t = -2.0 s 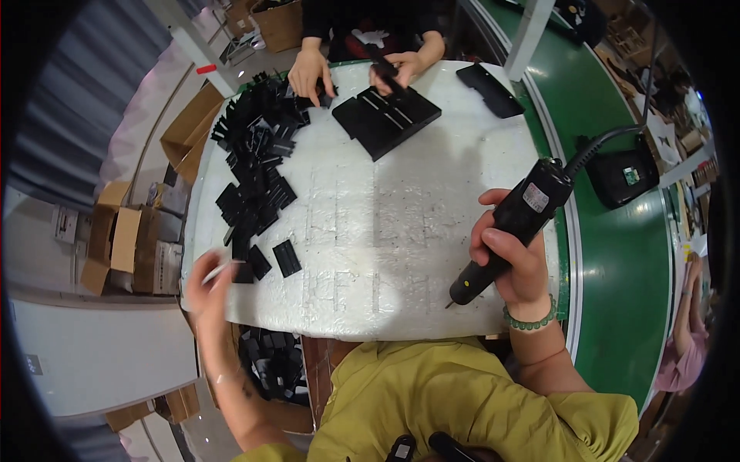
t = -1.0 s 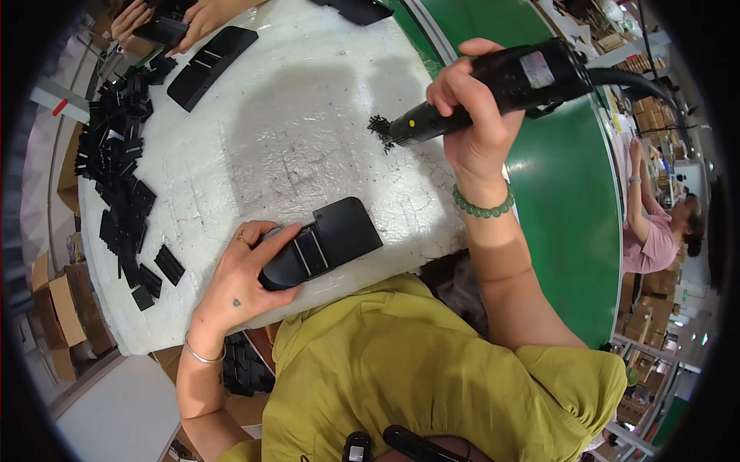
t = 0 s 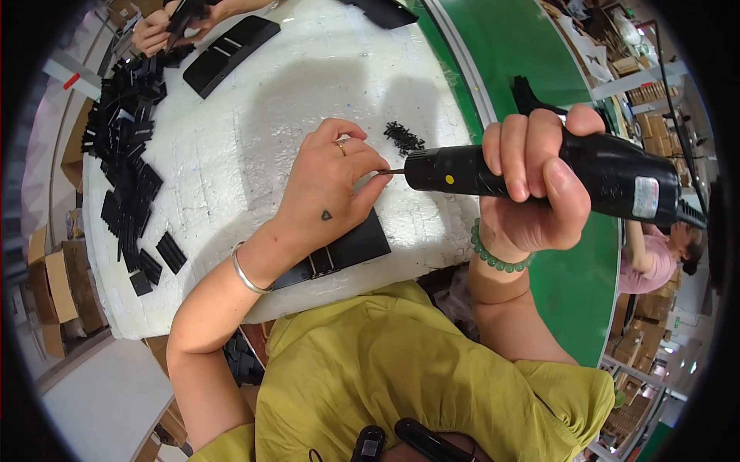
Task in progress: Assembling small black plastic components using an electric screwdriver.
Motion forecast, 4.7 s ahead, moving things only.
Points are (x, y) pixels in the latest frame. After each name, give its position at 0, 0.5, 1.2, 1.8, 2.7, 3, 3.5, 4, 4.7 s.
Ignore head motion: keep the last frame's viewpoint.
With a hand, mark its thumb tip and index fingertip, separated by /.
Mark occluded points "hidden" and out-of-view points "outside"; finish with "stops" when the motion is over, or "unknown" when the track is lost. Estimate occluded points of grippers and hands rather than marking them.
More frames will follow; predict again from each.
black electric screwdriver: (543, 176) (538, 200) (436, 237) (464, 203) (471, 217) (398, 272) (339, 295) (312, 305) (495, 97)
long black plastic panel: (332, 251) (332, 251) (332, 251) (332, 251) (328, 244) (326, 248) (325, 259) (320, 259) (315, 239)
small black plastic plate: (171, 252) (171, 252) (171, 252) (238, 245) (307, 252) (304, 256) (304, 260) (306, 261) (289, 237)
left hand: (381, 180)/(383, 171) (362, 190)/(366, 181) (313, 230)/(294, 176) (239, 238)/(234, 208) (313, 247)/(309, 217) (314, 245)/(302, 217) (319, 251)/(315, 226) (322, 248)/(317, 224) (303, 227)/(295, 191)
right hand: (560, 171)/(579, 101) (581, 209)/(614, 124) (477, 249)/(508, 154) (535, 214)/(552, 135) (537, 226)/(553, 162) (425, 284)/(433, 191) (323, 296)/(319, 237) (282, 311)/(295, 266) (462, 77)/(475, 59)

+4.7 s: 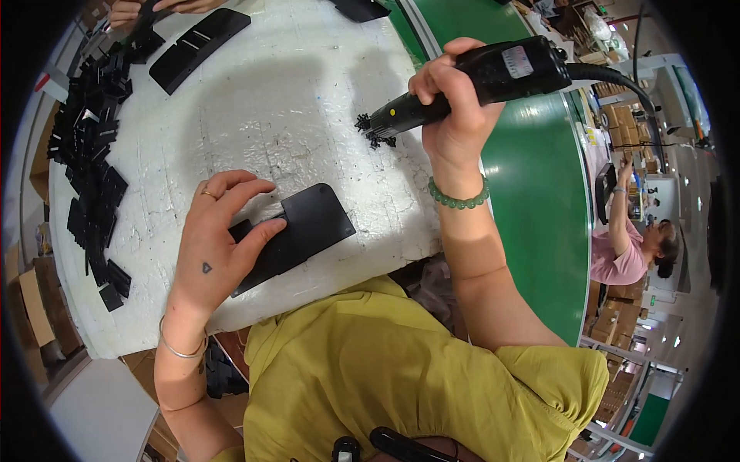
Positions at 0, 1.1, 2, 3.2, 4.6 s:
black electric screwdriver: (472, 85) (543, 124) (579, 184) (351, 315) (331, 136)
long black plastic panel: (289, 237) (321, 235) (321, 235) (292, 230) hidden
small black plastic plate: (266, 233) (482, 262) hidden (259, 253) hidden
left hand: (275, 225)/(265, 187) (312, 106)/(323, 104) (309, 160)/(334, 151) (289, 238)/(268, 210) (235, 181)/(233, 137)
right hand: (439, 66)/(453, 49) (538, 100)/(532, 74) (563, 221)/(561, 184) (339, 335)/(357, 267) (295, 208)/(294, 149)

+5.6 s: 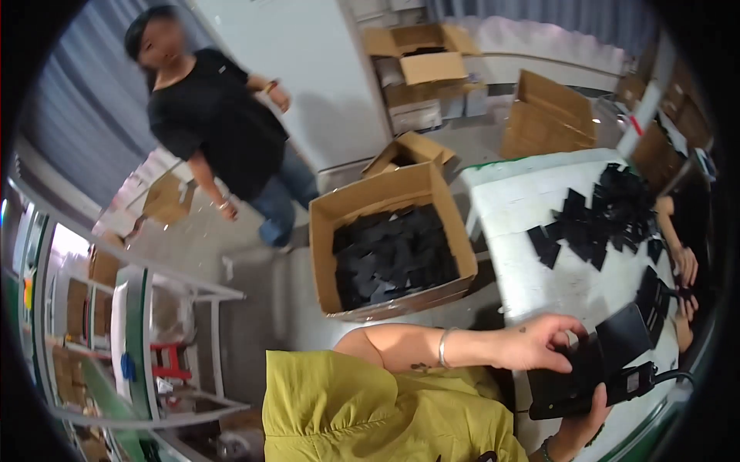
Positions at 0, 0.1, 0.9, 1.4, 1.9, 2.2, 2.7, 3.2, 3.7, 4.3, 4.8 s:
black electric screwdriver: (593, 392) (594, 382) hidden (626, 416) (621, 439) (611, 461) (630, 450) (631, 453) (626, 461) (616, 442) (621, 428)
long black plastic panel: (592, 356) (551, 304) (510, 225) (482, 184) (496, 196) stops
long black plastic panel: (652, 305) (652, 305) (652, 305) (652, 305) (652, 305) (644, 308) (577, 388) (558, 388) stops
small black plastic plate: hidden (548, 308) (507, 226) (477, 181) hidden hidden hidden hidden hidden hidden hidden
left hand: (562, 366)/(587, 336) (532, 324)/(544, 296) unknown
right hand: (604, 389)/(614, 356) (602, 379)/(615, 349) (627, 441)/(620, 445) (630, 408)/(640, 395) (620, 430)/(632, 421) (612, 448)/(623, 442) (638, 433)/(646, 432) unknown

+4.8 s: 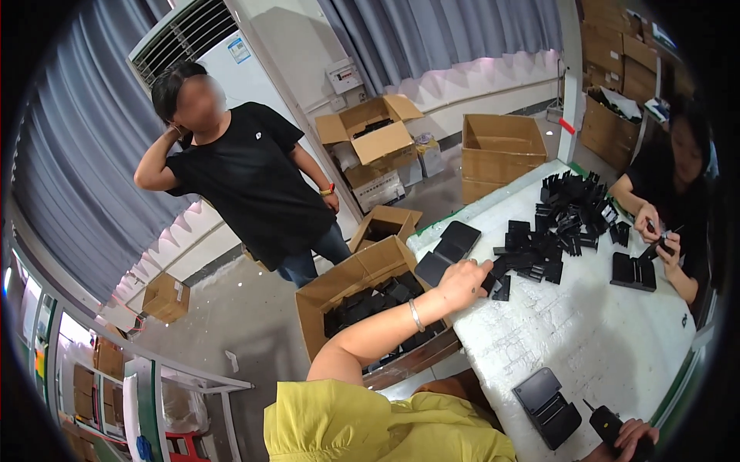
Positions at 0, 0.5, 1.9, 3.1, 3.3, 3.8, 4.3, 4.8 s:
black electric screwdriver: (619, 437) (618, 435) (600, 460) (604, 423) (612, 424) (643, 441) hidden outside
long black plastic panel: (547, 408) (547, 408) (556, 415) (545, 416) (549, 419) (568, 413) stops
small black plastic plate: (489, 281) (507, 292) (553, 411) (551, 411) (555, 409) (565, 402) hidden hidden
left hand: (484, 293)/(484, 271) (507, 303)/(497, 282) (553, 407)/(576, 403) (545, 423)/(558, 405) (539, 423)/(553, 406) (561, 410)/(582, 393) (583, 431)/(591, 425) (570, 426)/(583, 422)
right hand: (640, 436)/(652, 427) (643, 437)/(640, 438) outside/(628, 458) (589, 408)/(611, 399) (584, 408)/(607, 400) (646, 424)/(658, 417) unknown

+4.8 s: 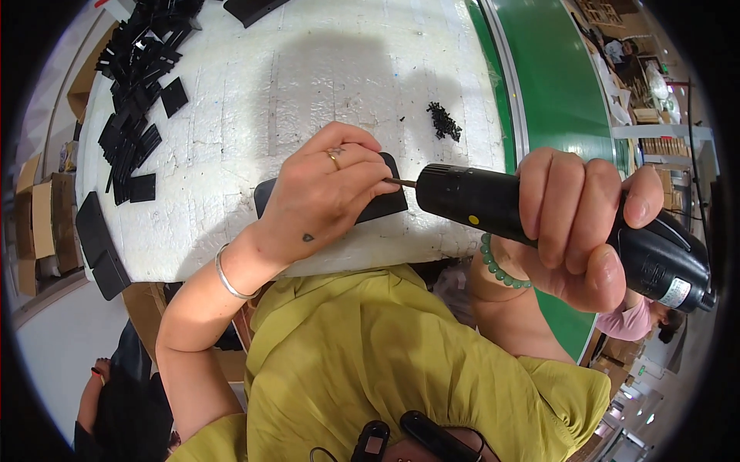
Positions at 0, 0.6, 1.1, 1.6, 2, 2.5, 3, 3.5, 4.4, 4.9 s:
black electric screwdriver: (564, 225) (440, 269) (392, 295) (532, 193) (442, 118) (427, 119) (231, 16) (443, 85) (483, 82) (451, 114)
long black plastic panel: (341, 194) (341, 194) (338, 194) (279, 119) (231, 202) (244, 224) (336, 400) hidden (138, 336) hidden
small black plastic plate: hidden (335, 196) (343, 192) (301, 112) hidden hidden hidden hidden hidden hidden
left hand: (376, 188)/(384, 170) (332, 210)/(317, 169) (341, 203)/(323, 169) (302, 135)/(285, 99) (243, 153)/(289, 92) (287, 228)/(266, 157) (332, 405)/(329, 400) unknown
right hand: (597, 273)/(644, 211) (415, 296)/(459, 226) (357, 315)/(409, 276) (573, 188)/(586, 120) (377, 169)/(403, 82) (415, 119)/(388, 69) (162, 3)/(156, 3) (430, 54)/(407, 4) (492, 30)/outside (420, 108)/(421, 41)

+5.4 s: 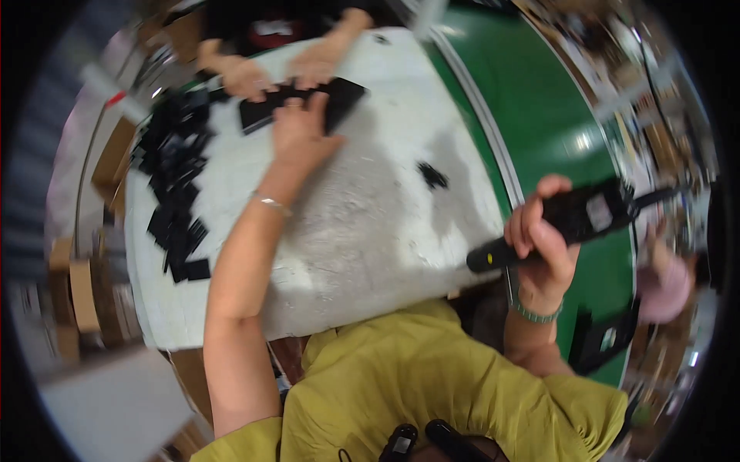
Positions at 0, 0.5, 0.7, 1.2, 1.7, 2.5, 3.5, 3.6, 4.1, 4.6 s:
black electric screwdriver: (553, 225) (575, 226) (545, 164) (505, 131) (539, 158) (515, 172) (501, 220) (505, 226) (518, 242) (517, 238)
long black plastic panel: (324, 107) (298, 123) (281, 137) (294, 200) (330, 243) (353, 254) stops
small black plastic plate: (197, 269) (197, 269) (197, 269) (197, 269) (197, 269) (197, 269) (199, 273) (196, 275) (340, 336) (348, 341)
left hand: (331, 134)/(316, 98) (294, 145)/(289, 111) (280, 156)/(275, 115) (275, 235)/(292, 177) (309, 229)/(311, 214) (390, 211)/(396, 190) (220, 275)/(200, 257) (217, 280)/(202, 257) (270, 290)/(272, 276) (349, 349)/(356, 328)
right hand: (540, 225)/(539, 180) (604, 202)/(602, 180) (546, 156)/(544, 149) (487, 147)/(495, 130) (530, 120)/(530, 97) (537, 153)/(533, 106) (540, 211)/(546, 161) (543, 220)/(550, 170) (579, 248)/(592, 193) (590, 250)/(592, 249)

